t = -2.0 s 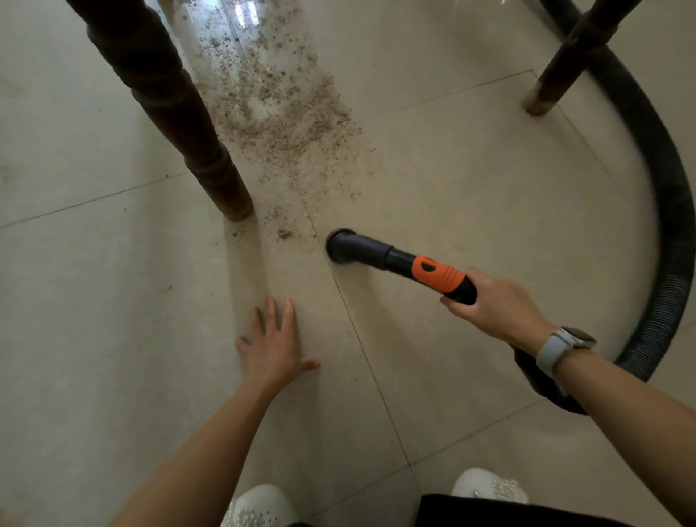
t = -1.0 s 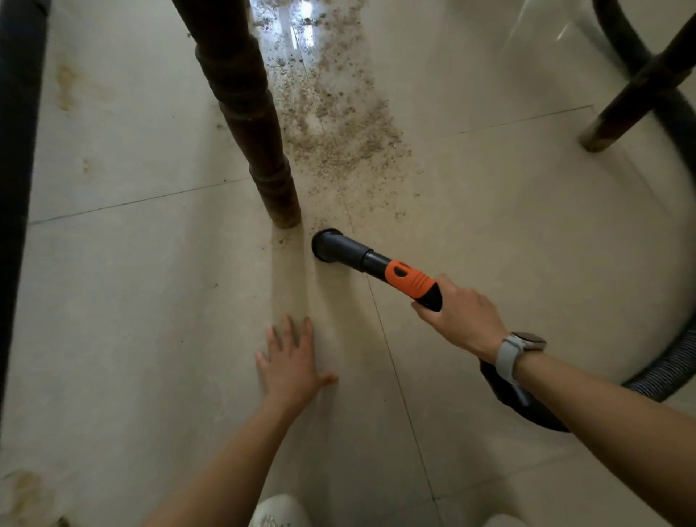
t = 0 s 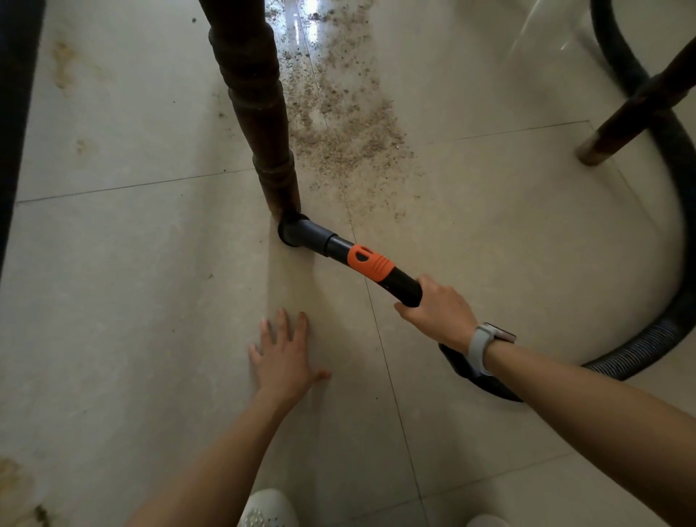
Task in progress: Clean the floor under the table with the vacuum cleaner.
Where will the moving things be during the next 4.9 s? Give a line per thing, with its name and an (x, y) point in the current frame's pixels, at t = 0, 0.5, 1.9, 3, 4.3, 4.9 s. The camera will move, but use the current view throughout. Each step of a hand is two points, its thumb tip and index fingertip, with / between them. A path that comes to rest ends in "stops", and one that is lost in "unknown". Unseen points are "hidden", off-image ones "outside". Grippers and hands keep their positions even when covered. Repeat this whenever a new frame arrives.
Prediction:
black vacuum hose with orange-trimmed handle and nozzle: (371, 263) (343, 280) (264, 313) (161, 385) (476, 383) (489, 380)
left hand: (330, 364)/(299, 307) (314, 371)/(297, 309) (263, 407)/(247, 350) (229, 438)/(214, 395) (381, 417)/(385, 371) (351, 371)/(333, 321)
right hand: (397, 302)/(408, 290) (379, 319)/(381, 307) (310, 332)/(312, 317) (225, 380)/(223, 362) (516, 407)/(514, 385) (497, 398)/(495, 386)

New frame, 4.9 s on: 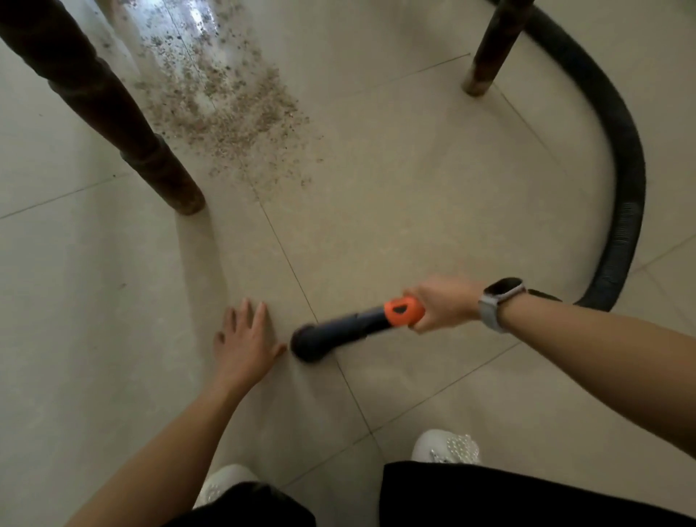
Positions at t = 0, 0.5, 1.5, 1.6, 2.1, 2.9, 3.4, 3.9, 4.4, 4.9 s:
black vacuum hose with orange-trimmed handle and nozzle: (403, 311) (395, 285) (366, 204) (372, 188) (406, 141) (383, 137) (353, 190) (329, 202) (316, 191) (284, 173)
left hand: (285, 339)/(258, 297) (282, 314)/(262, 291) (304, 228)/(282, 214) (300, 219)/(281, 205) (289, 248)/(269, 222) (296, 275)/(270, 226) (298, 274)/(271, 225) (296, 273)/(251, 227) stops
right hand: (412, 325)/(409, 315) (396, 308)/(401, 287) (387, 228)/(401, 226) (391, 212)/(406, 210) (410, 171)/(425, 178) (389, 168)/(400, 172) (371, 217)/(383, 216) (348, 224)/(363, 220) (335, 209)/(351, 203) (303, 194)/(319, 189)

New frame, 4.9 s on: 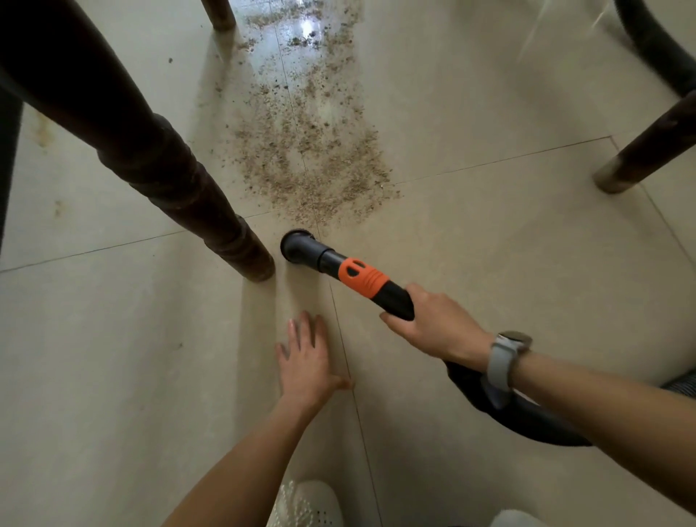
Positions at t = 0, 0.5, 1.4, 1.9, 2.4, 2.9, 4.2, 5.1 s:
black vacuum hose with orange-trimmed handle and nozzle: (363, 278) (365, 300) (373, 267) (385, 264) (438, 267) (477, 228) (418, 269) (305, 243)
left hand: (350, 376)/(315, 310) (350, 374)/(315, 307) (352, 377)/(317, 310) (352, 378)/(316, 309) (351, 377)/(316, 309) (353, 377)/(316, 309) (432, 278)/(440, 284) (318, 239)/(327, 257)
right hand: (380, 311)/(399, 303) (381, 332)/(398, 327) (387, 301)/(408, 296) (397, 300)/(418, 297) (444, 307)/(465, 306) (476, 264)/(488, 273) (455, 349)/(472, 342) (375, 352)/(388, 322)

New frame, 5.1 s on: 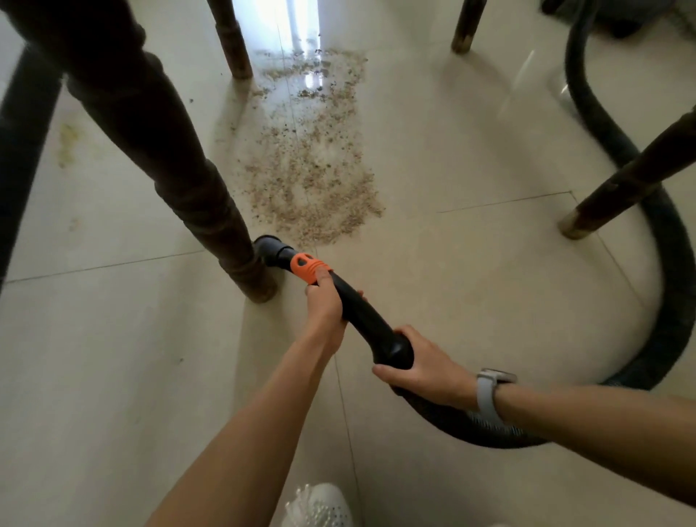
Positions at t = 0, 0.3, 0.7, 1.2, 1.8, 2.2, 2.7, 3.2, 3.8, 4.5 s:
black vacuum hose with orange-trimmed handle and nozzle: (310, 268) (294, 250) (279, 231) (331, 255) (345, 263) (345, 258) (354, 258) (361, 258) (375, 261) (385, 251)
left hand: (321, 266)/(327, 283) (307, 245)/(312, 267) (301, 228)/(291, 249) (331, 253)/(324, 284) (351, 261)/(336, 284) (352, 259)/(342, 282) (358, 262)/(355, 283) (366, 261)/(360, 284) (379, 266)/(375, 286) (399, 255)/(383, 274)
right hand: (369, 367)/(381, 341) (354, 339)/(368, 319) (332, 314)/(346, 296) (388, 353)/(393, 332) (406, 363)/(407, 340) (403, 362)/(409, 338) (410, 366)/(417, 339) (417, 364)/(422, 338) (430, 371)/(436, 346) (438, 355)/(443, 334)

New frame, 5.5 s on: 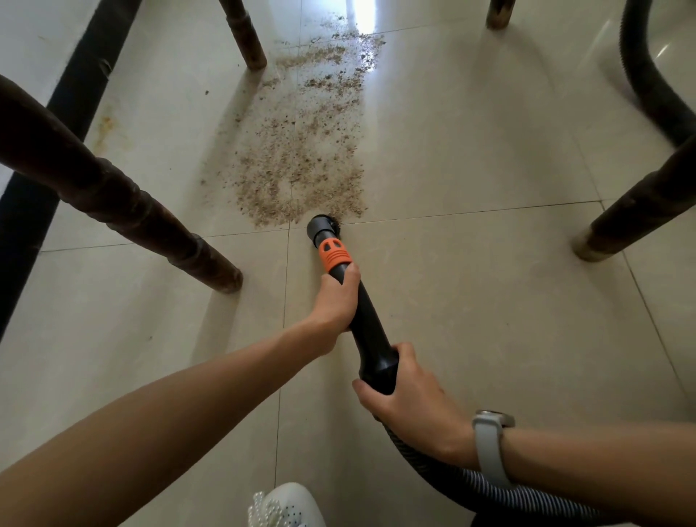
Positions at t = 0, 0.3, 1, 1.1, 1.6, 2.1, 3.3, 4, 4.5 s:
black vacuum hose with orange-trimmed handle and nozzle: (334, 254) (340, 234) (366, 235) (369, 234) (393, 189) (393, 169) (365, 194) (352, 210) (336, 197)
left hand: (350, 262)/(343, 277) (357, 240)/(349, 258) (380, 246)/(374, 261) (383, 244)/(376, 260) (415, 200)/(401, 215) (416, 178)/(412, 193) (391, 202)/(376, 215) (380, 217)/(360, 233) (362, 202)/(350, 219)
right hand: (349, 379)/(376, 356) (361, 347)/(386, 329) (386, 352)/(411, 333) (387, 351)/(412, 332) (399, 285)/(416, 284) (404, 255)/(413, 257) (384, 275)/(385, 290) (384, 288)/(379, 306) (359, 276)/(364, 288)

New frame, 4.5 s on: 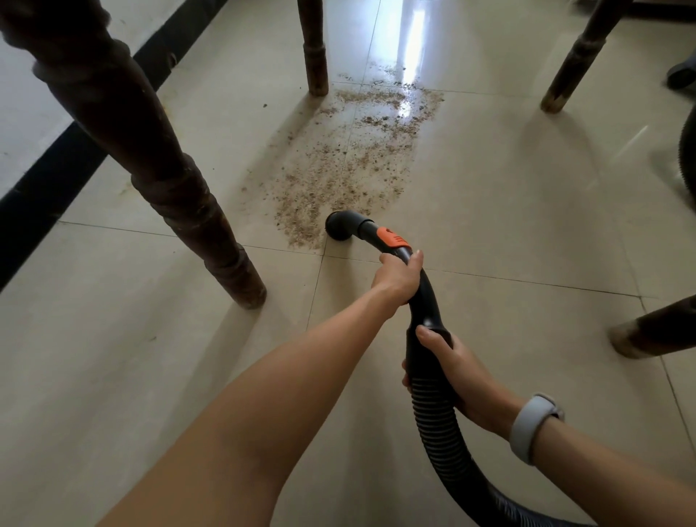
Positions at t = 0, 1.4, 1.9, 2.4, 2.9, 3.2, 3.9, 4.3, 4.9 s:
black vacuum hose with orange-trimmed handle and nozzle: (393, 239) (356, 255) (344, 230) (329, 218) (338, 228) (344, 244) (278, 234) (261, 218) (261, 215)
left hand: (416, 249)/(394, 262) (379, 267)/(361, 272) (364, 240)/(353, 251) (350, 227)/(341, 238) (361, 235)/(347, 248) (372, 253)/(355, 266) (309, 240)/(301, 255) (288, 220)/(277, 240) (298, 232)/(288, 249)
right hand: (409, 328)/(406, 340) (379, 349)/(385, 353) (357, 318)/(363, 323) (336, 297)/(338, 309) (359, 306)/(358, 318) (376, 330)/(376, 340) (322, 322)/(337, 304) (306, 323)/(319, 306) (334, 336)/(336, 315)

